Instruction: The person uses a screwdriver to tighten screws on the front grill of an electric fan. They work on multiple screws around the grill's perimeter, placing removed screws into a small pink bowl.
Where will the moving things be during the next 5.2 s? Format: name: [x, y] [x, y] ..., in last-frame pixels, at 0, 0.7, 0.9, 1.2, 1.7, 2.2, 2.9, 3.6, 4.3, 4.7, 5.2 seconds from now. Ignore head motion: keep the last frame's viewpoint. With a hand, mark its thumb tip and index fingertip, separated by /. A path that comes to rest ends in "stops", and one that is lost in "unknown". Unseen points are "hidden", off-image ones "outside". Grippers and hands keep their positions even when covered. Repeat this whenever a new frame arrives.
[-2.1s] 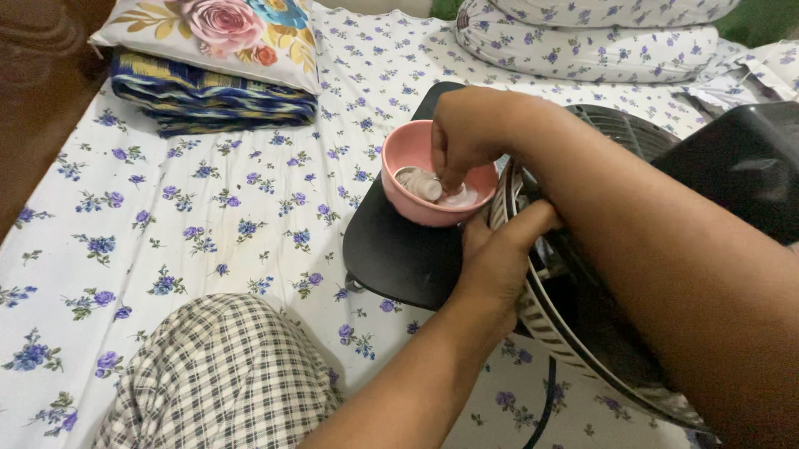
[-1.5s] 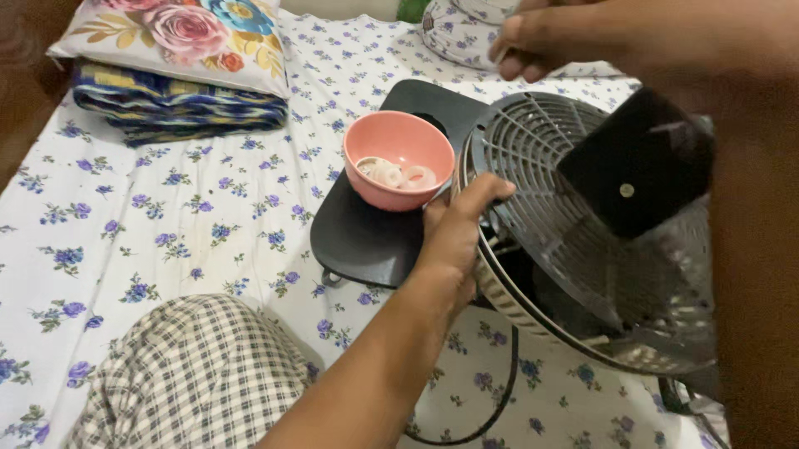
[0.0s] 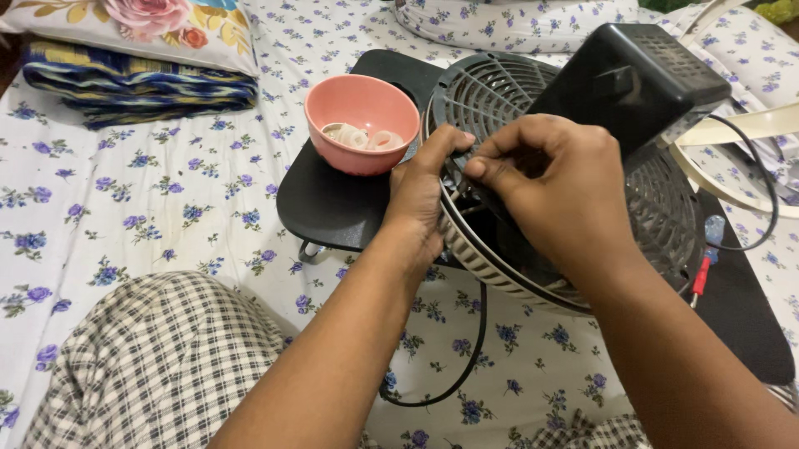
black and white electric fan head: [572, 187] [573, 186] [571, 184] [567, 189] [570, 188] [573, 185] [571, 185] [567, 190] [569, 191] [572, 191] [624, 173]
left hand: [460, 135]/[469, 144] [461, 136]/[473, 145] [460, 137]/[471, 147] [458, 137]/[469, 146] [460, 135]/[470, 145] [463, 137]/[476, 146] [458, 130]/[471, 140] [462, 128]/[476, 142] [462, 131]/[475, 145] [465, 129]/[477, 138] [582, 27]/[552, 64]
right hand: [476, 160]/[481, 153] [485, 175]/[486, 159] [484, 182]/[476, 167] [483, 179]/[474, 165] [473, 175]/[487, 161] [494, 177]/[495, 157] [468, 171]/[479, 163] [490, 178]/[483, 153] [483, 176]/[474, 169] [492, 164]/[490, 143] [609, 136]/[616, 86]

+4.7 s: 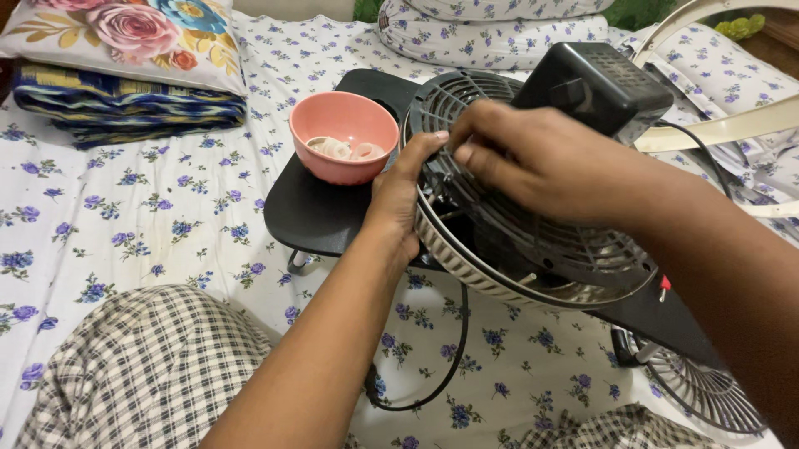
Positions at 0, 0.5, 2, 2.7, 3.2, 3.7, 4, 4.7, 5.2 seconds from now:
black and white electric fan head: [539, 190] [582, 170] [608, 143] [600, 160] [591, 152] [586, 153] [586, 156] [583, 162] [582, 162]
red screwdriver with clear handle: [665, 282] [665, 282] [665, 282] [665, 282] [657, 270] outside outside outside outside
small metal screw: hidden hidden [627, 43] hidden hidden hidden hidden [520, 97] [522, 97]
left hand: [439, 135]/[452, 144] [532, 42]/[515, 75] [589, 4]/[542, 58] [551, 34]/[540, 60] [540, 26]/[532, 46] [535, 25]/[526, 52] [527, 33]/[524, 58] [528, 41]/[522, 66] [526, 44]/[518, 66]
right hand: [461, 165]/[461, 146] [560, 136]/[565, 92] [663, 57]/[659, 28] outside [642, 272]/[671, 272] outside outside outside outside

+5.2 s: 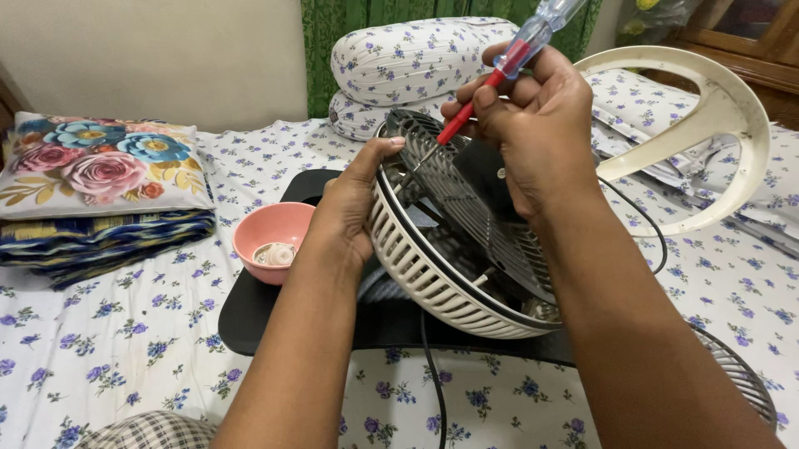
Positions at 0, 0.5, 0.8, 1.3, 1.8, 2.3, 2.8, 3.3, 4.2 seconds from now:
black and white electric fan head: [477, 224] [473, 226] [469, 226] [461, 233] [449, 239] [459, 248] [453, 252] stops
red screwdriver with clear handle: [497, 77] [484, 72] [481, 87] [480, 99] [413, 107] [384, 156] [366, 176] [366, 172] [365, 165]
small metal screw: [402, 186] [399, 184] [396, 181] [386, 190] [376, 211] [366, 231] [356, 251] stops
left hand: [397, 141]/[405, 154] [389, 147]/[397, 158] [383, 150]/[398, 159] [370, 159]/[390, 163] [353, 183]/[377, 186] [353, 213]/[381, 212] [348, 223]/[373, 221] stops
right hand: [477, 85]/[488, 56] [442, 101]/[447, 72] [437, 109]/[453, 105] [410, 111]/[447, 129] [471, 35]/[434, 43] [467, 44]/[433, 68] [430, 71]/[409, 63] [431, 73]/[409, 56] [400, 75]/[391, 95]

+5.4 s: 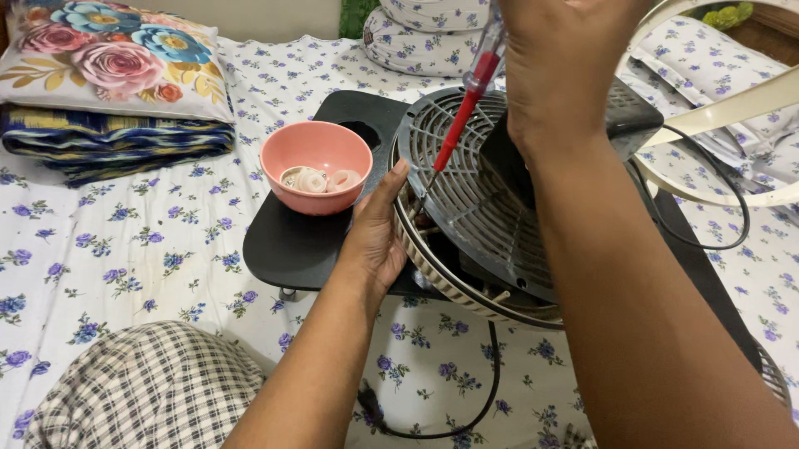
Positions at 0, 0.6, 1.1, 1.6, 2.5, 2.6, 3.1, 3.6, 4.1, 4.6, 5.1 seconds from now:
red screwdriver with clear handle: [481, 77] [490, 78] [483, 79] [477, 83] [498, 99] [494, 92] [504, 94] [501, 93] [497, 93] [488, 85] [469, 94]
right hand: outside outside outside outside outside/[524, 15] outside/[540, 2] outside unknown

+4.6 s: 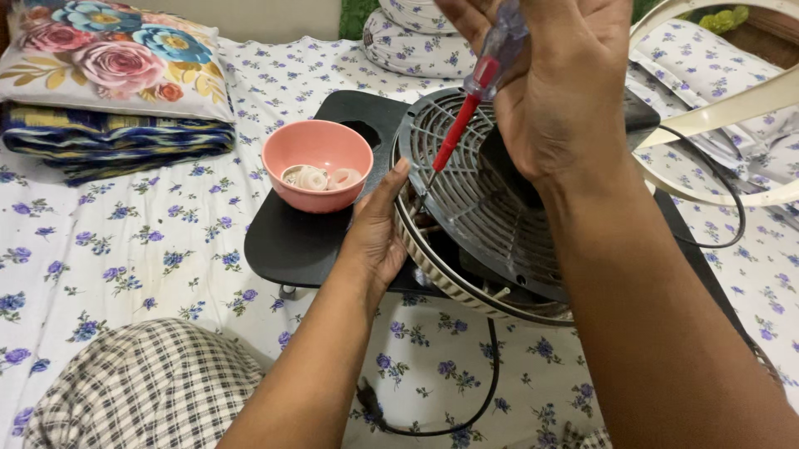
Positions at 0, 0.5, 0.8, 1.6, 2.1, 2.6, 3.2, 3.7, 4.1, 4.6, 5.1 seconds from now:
red screwdriver with clear handle: [482, 82] [464, 91] [478, 101] [492, 110] [487, 90] [452, 120] [491, 91] [485, 91] [472, 100] [511, 95] [496, 90]
right hand: outside/[505, 7] outside/[490, 33] outside/[472, 34] outside [525, 22]/outside outside/[460, 9] outside outside/[526, 6] outside outside outside

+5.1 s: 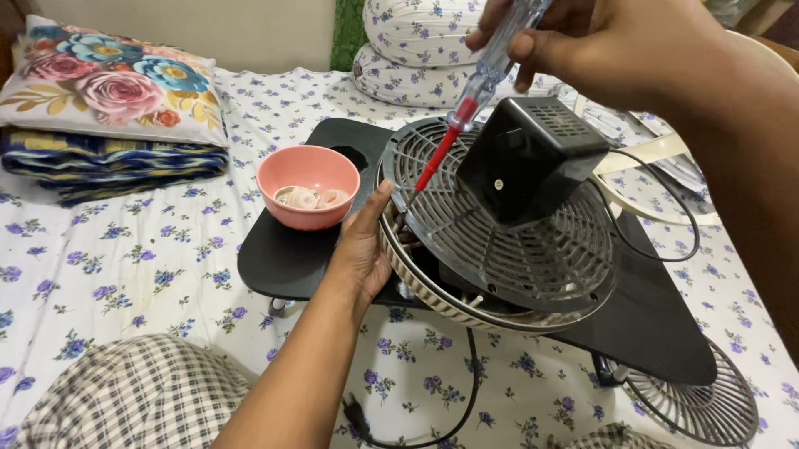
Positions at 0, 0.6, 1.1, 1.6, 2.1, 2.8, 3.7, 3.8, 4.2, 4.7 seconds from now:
red screwdriver with clear handle: [464, 115] [463, 118] [466, 127] [478, 140] [495, 125] [497, 116] [472, 137] [468, 136] [464, 134] [454, 143]
small metal screw: [403, 213] [406, 219] [406, 217] [403, 212] [425, 203] [445, 177] [418, 201] [408, 202] [399, 208] [397, 211]
right hand: [511, 37]/[492, 31] [461, 53]/[523, 35] [499, 125]/[480, 79] [499, 123]/[532, 111] [511, 119]/[514, 93] [521, 117]/[499, 101] [482, 128]/[486, 107] [481, 125]/[511, 117] [496, 139]/[463, 104] [476, 125]/[510, 115]

